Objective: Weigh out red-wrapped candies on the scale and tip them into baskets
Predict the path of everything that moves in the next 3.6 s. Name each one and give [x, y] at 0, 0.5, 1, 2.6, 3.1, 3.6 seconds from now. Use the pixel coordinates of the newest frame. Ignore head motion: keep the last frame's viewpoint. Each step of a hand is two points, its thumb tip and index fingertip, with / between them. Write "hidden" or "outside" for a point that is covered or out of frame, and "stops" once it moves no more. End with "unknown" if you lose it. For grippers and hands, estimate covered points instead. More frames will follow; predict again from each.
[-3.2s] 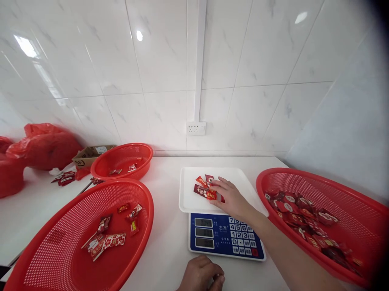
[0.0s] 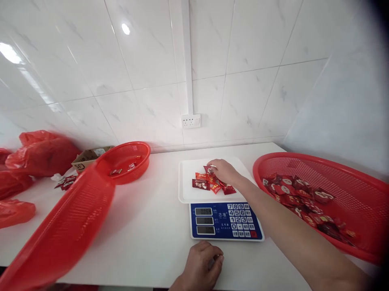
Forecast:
red candy packet with gold label: [229, 189] [229, 189] [224, 189] [220, 186] stops
left hand: [219, 257]/[224, 258] [219, 256]/[224, 258] [219, 255]/[223, 258] [229, 190]/[221, 173] [211, 189]/[205, 167] [202, 188]/[196, 175]
right hand: [213, 167]/[206, 167] [222, 176]/[213, 175] [225, 187]/[218, 182] unknown

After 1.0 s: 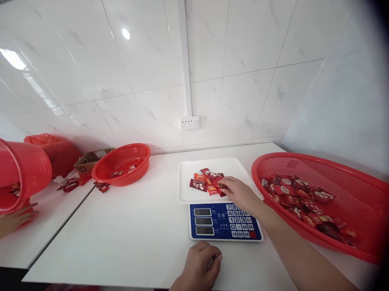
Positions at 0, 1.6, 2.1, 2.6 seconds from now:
left hand: [217, 256]/[222, 259] [228, 191]/[219, 173] [210, 190]/[204, 168] [201, 189]/[195, 176]

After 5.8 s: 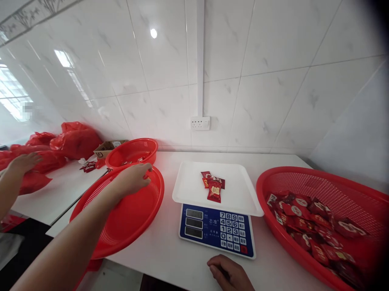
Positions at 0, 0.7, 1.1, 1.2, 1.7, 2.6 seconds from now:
dark red candy packet with white print: [206, 175] [206, 175] [206, 175] [206, 175] [210, 174] [150, 200]
small red and yellow candy: [205, 184] [209, 181] [155, 173] [149, 202] stops
left hand: [149, 177]/[151, 172] [207, 186]/[211, 177] [157, 176]/[158, 177] [153, 175]/[152, 175] [214, 174]/[212, 169] unknown
right hand: [209, 263]/[206, 268] [211, 263]/[207, 269] [210, 262]/[207, 270] [210, 262]/[206, 270] [210, 262]/[207, 270] [224, 197]/[209, 189]

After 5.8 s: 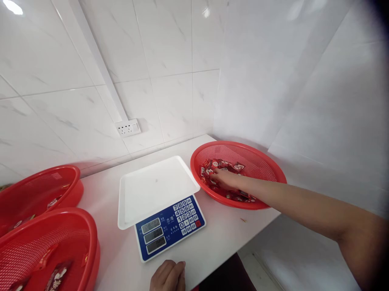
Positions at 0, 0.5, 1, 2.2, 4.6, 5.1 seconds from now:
small orange-red candy: hidden [223, 159] [229, 165] [162, 202] stops
small red candy with white print: hidden hidden hidden [170, 167] [163, 183] [163, 183]
right hand: [217, 186]/[210, 178] [219, 164]/[216, 161] [220, 159]/[222, 160] [153, 172]/[157, 171] [223, 163]/[222, 162] [218, 165]/[217, 163]

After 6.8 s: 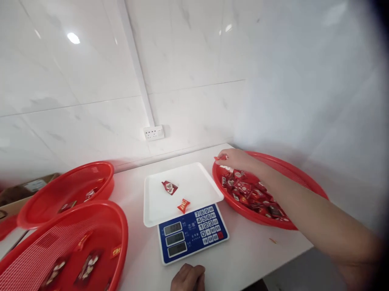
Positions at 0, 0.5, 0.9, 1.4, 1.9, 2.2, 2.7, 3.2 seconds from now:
bunch of red and white candy packets: hidden hidden [264, 179] [195, 195] [185, 193] [184, 195] [182, 191] [178, 193]

